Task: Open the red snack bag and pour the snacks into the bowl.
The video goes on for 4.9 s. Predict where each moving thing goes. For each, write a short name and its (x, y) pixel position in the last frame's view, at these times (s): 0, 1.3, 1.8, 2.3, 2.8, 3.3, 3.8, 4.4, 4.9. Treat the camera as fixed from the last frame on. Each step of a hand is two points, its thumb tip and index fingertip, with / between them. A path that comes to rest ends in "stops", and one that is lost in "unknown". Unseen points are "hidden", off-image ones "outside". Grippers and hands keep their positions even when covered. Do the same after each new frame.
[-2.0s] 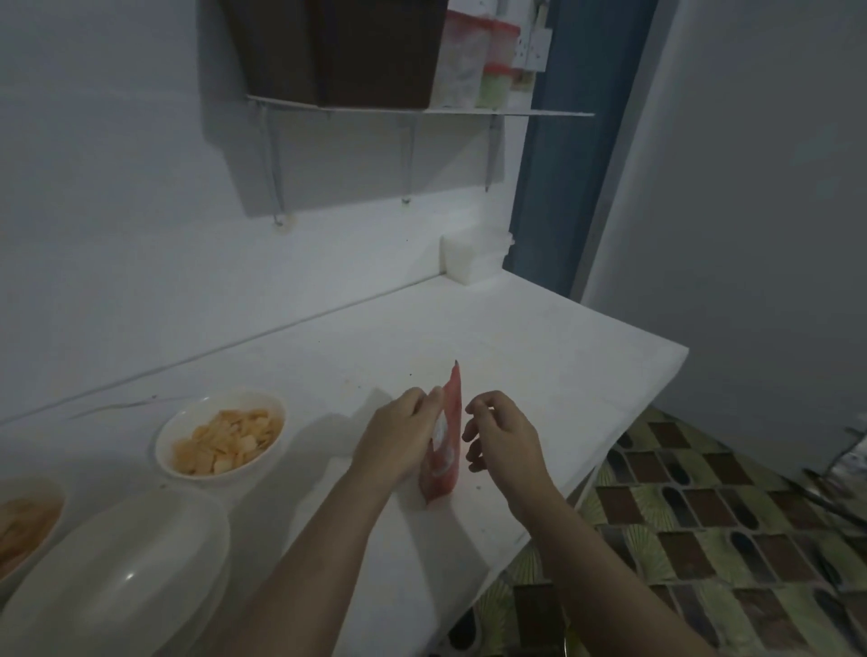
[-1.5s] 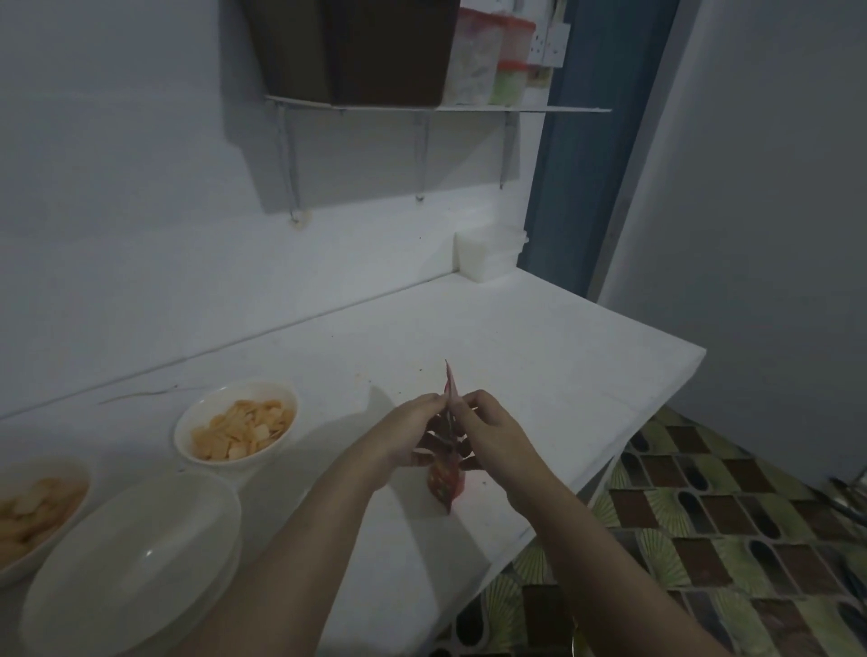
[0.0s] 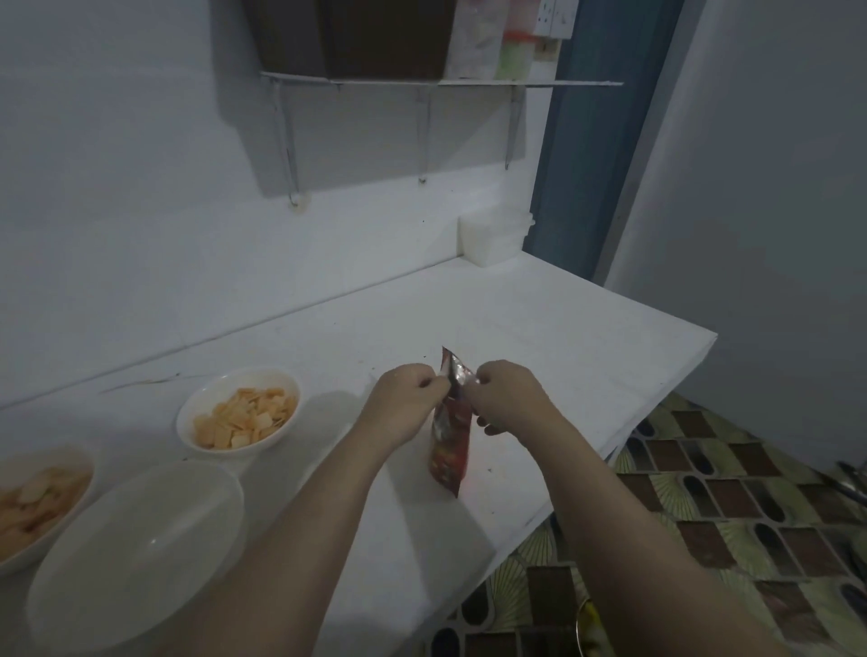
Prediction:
red Nips snack bag: (451, 424) (443, 347) (299, 371) (17, 450) outside (22, 499) (45, 495) (65, 484) (82, 488)
left hand: (440, 377)/(428, 405) (393, 331)/(423, 335) (246, 362)/(276, 364) outside outside outside outside outside/(24, 425) outside/(48, 418)
right hand: (469, 383)/(475, 404) (486, 313)/(478, 343) (345, 322)/(360, 366) (82, 397)/(68, 392) (87, 433)/(76, 446) (132, 466)/(113, 474) (117, 461)/(103, 470) (123, 436)/(107, 429) (167, 429)/(162, 402)

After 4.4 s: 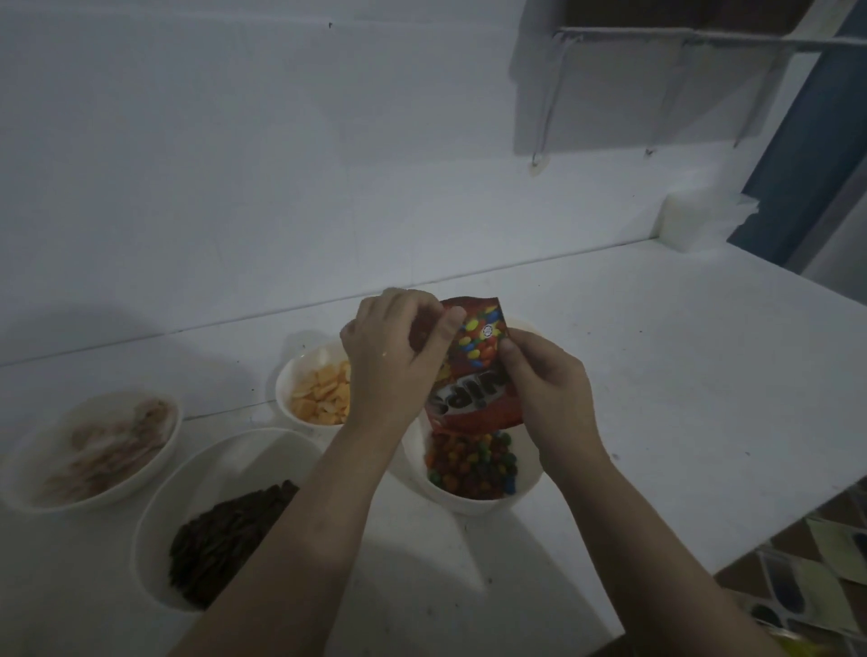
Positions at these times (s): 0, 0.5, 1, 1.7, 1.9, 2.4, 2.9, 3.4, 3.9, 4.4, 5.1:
red Nips snack bag: (467, 367) (480, 373) (504, 382) (532, 357) (527, 363) (525, 383) (492, 352) (564, 314) outside outside outside
left hand: (457, 308)/(441, 314) (448, 317)/(453, 312) (470, 319)/(471, 325) (499, 376)/(493, 361) (482, 391)/(482, 371) (481, 325)/(489, 324) (442, 297)/(452, 291) (496, 308)/(463, 285) (760, 371)/(751, 350) outside outside
right hand: (507, 338)/(486, 331) (544, 340)/(532, 317) (546, 333)/(536, 311) (576, 311)/(555, 314) (576, 312)/(555, 316) (559, 334)/(543, 338) (495, 403)/(501, 391) (613, 357)/(603, 345) outside outside outside

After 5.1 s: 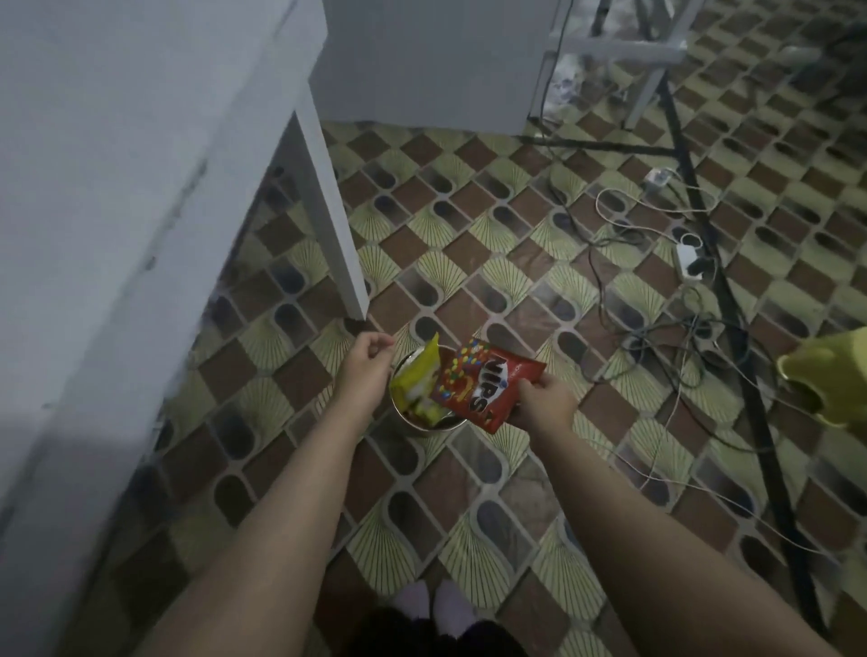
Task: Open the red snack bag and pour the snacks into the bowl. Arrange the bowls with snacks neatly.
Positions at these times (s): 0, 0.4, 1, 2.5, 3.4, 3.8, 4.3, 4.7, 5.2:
red Nips snack bag: (485, 385) (442, 401) (418, 389) hidden hidden hidden hidden hidden hidden
left hand: (390, 347)/(398, 344) (394, 390)/(399, 385) (336, 261)/(346, 252) unknown
right hand: (517, 385)/(512, 386) (465, 388)/(463, 399) (427, 239)/(410, 250) unknown

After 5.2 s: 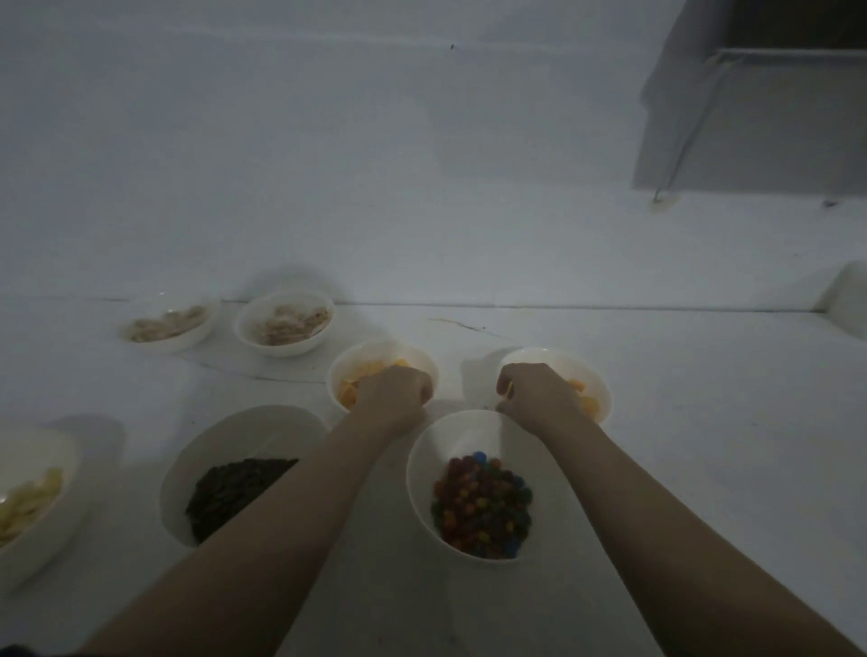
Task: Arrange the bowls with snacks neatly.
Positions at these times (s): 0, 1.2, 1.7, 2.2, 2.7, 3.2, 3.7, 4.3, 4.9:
large white bowl for colorful candies: (488, 485) (488, 485) (488, 485) (502, 472) (537, 404) (517, 392) stops
large white bowl of dark snacks: (241, 477) (241, 477) (241, 477) (256, 462) (327, 389) (336, 382) (338, 386) (338, 386) (325, 383)
large white bowl of yellow snack sticks: (33, 501) (33, 501) (33, 501) (33, 501) (33, 501) (33, 501) (33, 501) outside (134, 380)
small white bowl of orange crackers: (555, 387) (539, 323) stops
small white bowl of orange crackers: (382, 375) (414, 321) stops
left hand: (415, 404)/(425, 405) (431, 343)/(427, 328) (349, 404)/(328, 426) (346, 436)/(330, 427) (366, 411)/(374, 413) (372, 407)/(376, 407) (292, 430)/(302, 408) (86, 472)/(81, 457) (178, 400)/(197, 385)
right hand: (502, 399)/(502, 387) (523, 345)/(509, 337) (425, 409)/(411, 412) (407, 452)/(408, 442) (501, 437)/(474, 381) (495, 431)/(469, 402) (372, 458)/(352, 462) (225, 430)/(196, 429) (268, 403)/(285, 379)

